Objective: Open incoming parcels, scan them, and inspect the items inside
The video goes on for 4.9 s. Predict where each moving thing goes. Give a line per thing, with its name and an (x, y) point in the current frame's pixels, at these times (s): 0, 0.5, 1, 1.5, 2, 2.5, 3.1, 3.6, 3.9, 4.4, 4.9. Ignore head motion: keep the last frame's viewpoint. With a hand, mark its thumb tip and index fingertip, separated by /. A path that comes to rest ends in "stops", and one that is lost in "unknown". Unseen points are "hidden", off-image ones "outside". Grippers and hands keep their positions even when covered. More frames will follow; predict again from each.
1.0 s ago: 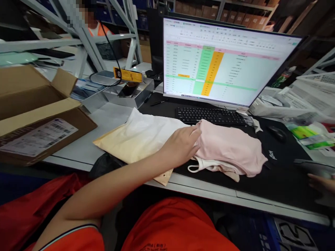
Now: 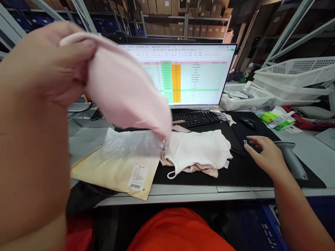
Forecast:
pink camisole top: (128, 87) (109, 152) (52, 169) stops
white camisole top: (198, 149) (196, 150) (202, 135) (203, 104) (122, 125) (82, 152) (100, 142) (114, 168) (93, 180) (118, 146) (116, 146)
left hand: (81, 46)/(94, 41) (121, 145)/(117, 142) (150, 161)/(150, 155) (145, 140)/(143, 128) (80, 126)/(101, 122) (24, 117)/(34, 123) (26, 165)/(39, 158) (54, 203)/(71, 195) (13, 223)/(24, 210) (65, 146)/(69, 141) (106, 183)/(108, 176)
right hand: (246, 145)/(246, 139) (206, 151)/(199, 137) (206, 124)/(209, 123) (201, 89)/(206, 82) (110, 101)/(110, 100) (108, 139)/(122, 135) (110, 153)/(112, 155) (149, 168)/(143, 170) (144, 165)/(133, 166) (134, 121)/(135, 119) (140, 168)/(129, 169)

